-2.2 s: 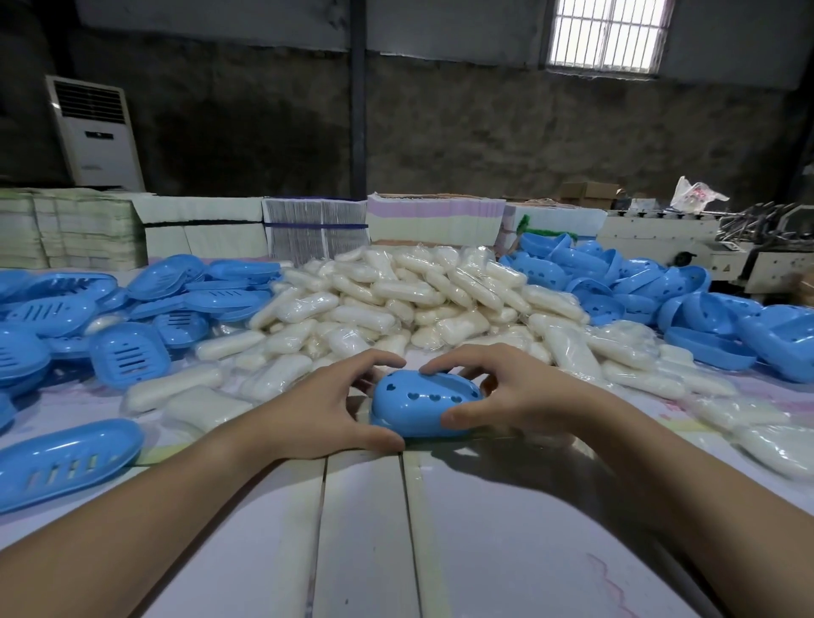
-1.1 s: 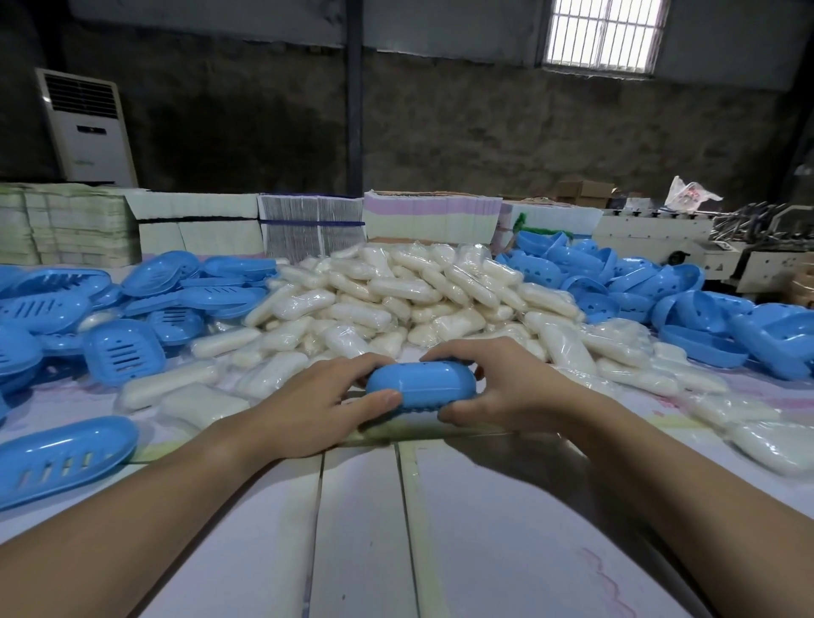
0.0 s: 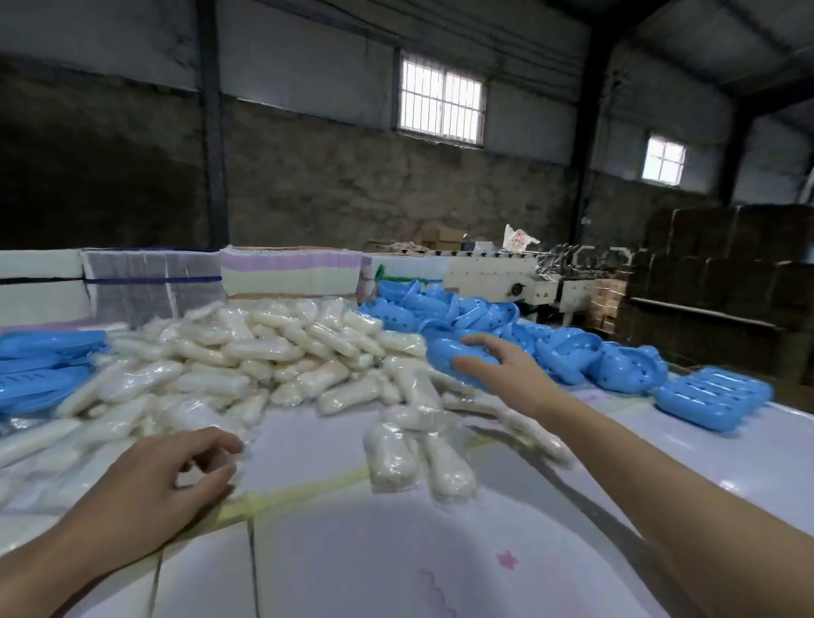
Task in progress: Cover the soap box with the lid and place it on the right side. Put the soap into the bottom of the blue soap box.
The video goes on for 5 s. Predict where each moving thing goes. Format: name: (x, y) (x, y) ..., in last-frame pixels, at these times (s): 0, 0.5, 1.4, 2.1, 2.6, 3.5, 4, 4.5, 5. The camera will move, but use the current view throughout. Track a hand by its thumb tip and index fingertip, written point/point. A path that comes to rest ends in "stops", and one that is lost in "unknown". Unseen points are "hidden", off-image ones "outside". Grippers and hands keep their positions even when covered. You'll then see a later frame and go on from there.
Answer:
blue soap box lid with heart holes: (458, 356) (555, 375) (697, 404) hidden hidden hidden hidden hidden hidden
blue slotted soap box base: (458, 375) (554, 393) (694, 419) hidden hidden hidden hidden hidden hidden
blue slotted soap box base: outside outside outside outside outside (213, 493) (220, 494) (217, 497) (233, 491)

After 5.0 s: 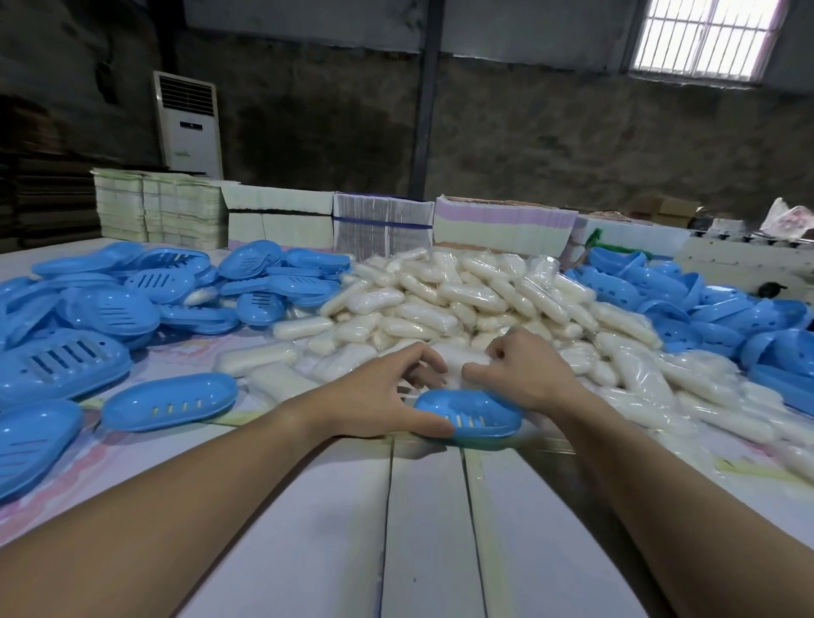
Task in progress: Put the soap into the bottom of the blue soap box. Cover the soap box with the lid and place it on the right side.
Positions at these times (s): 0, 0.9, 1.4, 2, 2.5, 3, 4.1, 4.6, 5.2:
blue slotted soap box base: (468, 414) (463, 420) (453, 418) (451, 419) (455, 414) (461, 411) (445, 411) (478, 408) (477, 412)
wrapped white soap bar: (460, 361) (458, 401) (449, 399) (448, 401) (451, 396) (457, 395) (440, 397) (474, 393) (486, 396)
blue soap box lid with heart holes: outside outside outside outside outside outside outside (527, 296) (468, 341)
left hand: (451, 428)/(447, 374) (443, 424)/(441, 393) (439, 422)/(432, 395) (433, 423)/(428, 387) (437, 420)/(425, 381) (440, 420)/(428, 378) (398, 425)/(394, 385) (455, 427)/(450, 369) (461, 393)/(458, 332)
right hand: (466, 370)/(505, 383) (495, 400)/(490, 376) (486, 406)/(483, 394) (487, 409)/(482, 391) (486, 400)/(490, 397) (531, 332)/(524, 321) (803, 370)/(773, 360) (523, 295)/(539, 240) (489, 354)/(493, 301)

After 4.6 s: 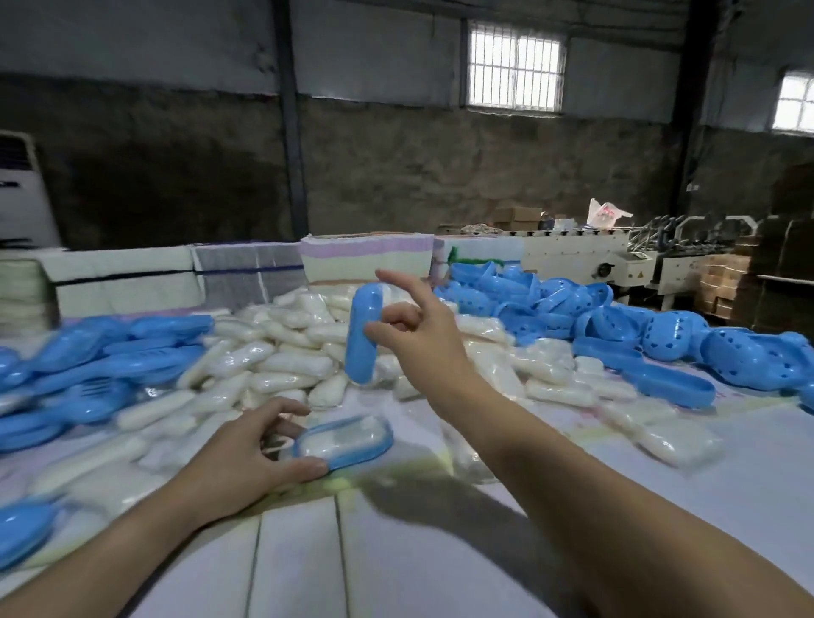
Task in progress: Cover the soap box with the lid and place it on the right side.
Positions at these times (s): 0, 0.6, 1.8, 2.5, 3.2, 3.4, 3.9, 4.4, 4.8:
blue soap box lid with heart holes: (365, 334) (276, 403) (297, 453) (278, 450) (282, 453) (286, 453) (287, 458) (288, 459) (281, 463)
left hand: (324, 479)/(317, 418) (322, 442)/(316, 379) (328, 466)/(328, 402) (321, 475)/(315, 410) (323, 471)/(316, 407) (325, 467)/(319, 405) (330, 465)/(325, 400) stops
right hand: (367, 332)/(369, 279) (344, 396)/(341, 342) (351, 449)/(343, 400) (365, 445)/(339, 367) (363, 450)/(347, 403) (363, 447)/(348, 401) (359, 448)/(348, 408) (360, 439)/(355, 392) (366, 441)/(357, 399)

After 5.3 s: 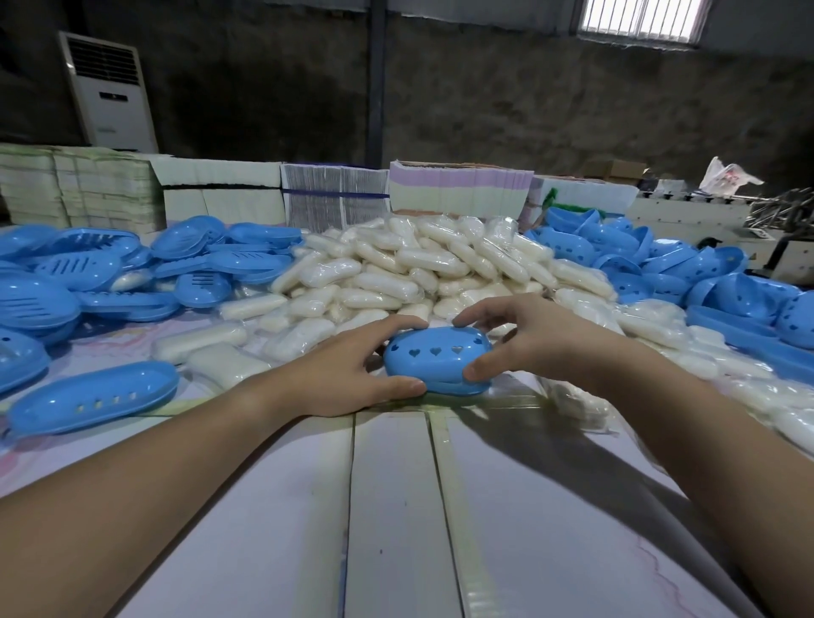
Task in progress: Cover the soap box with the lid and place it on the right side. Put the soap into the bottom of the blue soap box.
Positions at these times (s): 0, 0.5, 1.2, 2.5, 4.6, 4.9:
blue slotted soap box base: (441, 386) (441, 387) (425, 363) (439, 369) outside hidden
blue soap box lid with heart holes: (438, 354) (438, 357) (427, 340) (442, 345) outside hidden
left hand: (422, 381)/(431, 323) (423, 383)/(430, 331) (429, 374)/(419, 335) (449, 379)/(440, 327) unknown
right hand: (464, 373)/(453, 328) (469, 386)/(455, 337) (460, 360)/(447, 339) (442, 366)/(429, 337) unknown

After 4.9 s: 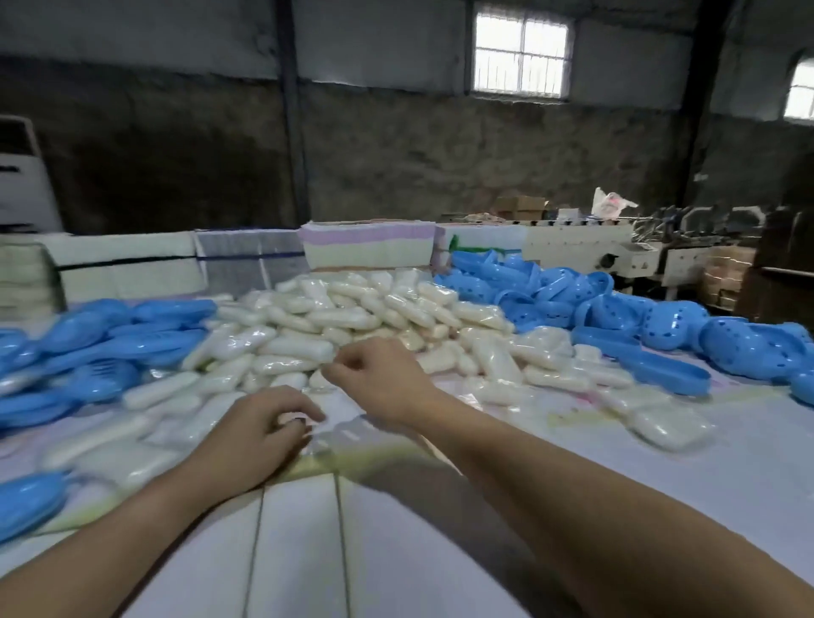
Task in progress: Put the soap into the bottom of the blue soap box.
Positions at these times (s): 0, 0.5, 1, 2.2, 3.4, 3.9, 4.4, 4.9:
blue slotted soap box base: (23, 506) (23, 506) outside (333, 450) (327, 446) (334, 446) stops
wrapped white soap bar: (432, 362) (432, 362) (432, 362) (415, 367) (328, 422) (338, 427) stops
left hand: (300, 427)/(325, 430) (241, 391)/(244, 395) (48, 497)/(61, 467) (313, 458)/(314, 441) (324, 459)/(309, 398) (324, 459)/(317, 410) (320, 459)/(316, 406) (322, 460)/(314, 413)
right hand: (329, 369)/(348, 391) (291, 422)/(286, 432) (285, 440)/(274, 443) (418, 388)/(408, 363) (338, 432)/(319, 415) (371, 425)/(355, 413) (384, 424)/(365, 411) (370, 419)/(359, 406)

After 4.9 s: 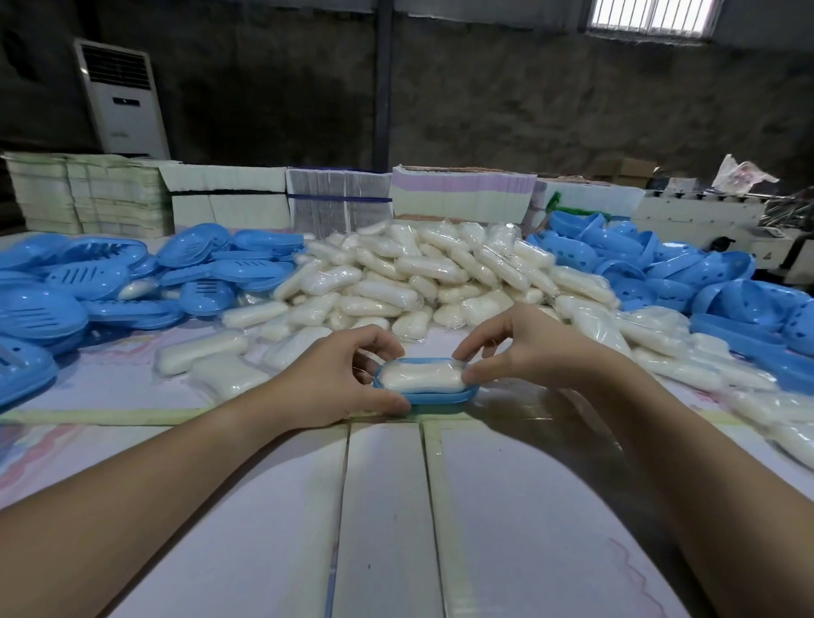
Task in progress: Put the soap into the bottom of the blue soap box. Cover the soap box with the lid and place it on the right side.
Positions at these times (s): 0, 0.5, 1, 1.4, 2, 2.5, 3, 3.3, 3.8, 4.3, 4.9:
blue slotted soap box base: (426, 394) (428, 394) (432, 396) (428, 393) (437, 391) (448, 394) (432, 397) stops
wrapped white soap bar: (424, 376) (425, 376) (431, 377) (427, 379) (434, 376) (458, 376) hidden hidden hidden hidden hidden
blue soap box lid with heart holes: hidden hidden outside outside (627, 279) (436, 329) (436, 366) (437, 369) (434, 369) (432, 367) (430, 375)
left hand: (409, 408)/(404, 360) (408, 405)/(407, 363) (404, 415)/(409, 359) (397, 424)/(394, 367) (410, 422)/(413, 362) (439, 382)/(421, 308) (425, 398)/(430, 338) (417, 406)/(424, 345) (419, 397)/(429, 349) (417, 391)/(429, 346) (417, 400)/(435, 346)
right hand: (462, 376)/(451, 361) (455, 373)/(447, 358) (707, 330)/(699, 303) (730, 369)/(740, 373) (601, 280)/(607, 240) (443, 330)/(443, 283) (440, 396)/(426, 333) (436, 402)/(425, 336) (455, 410)/(432, 337) (460, 400)/(444, 328) (452, 401)/(442, 342)

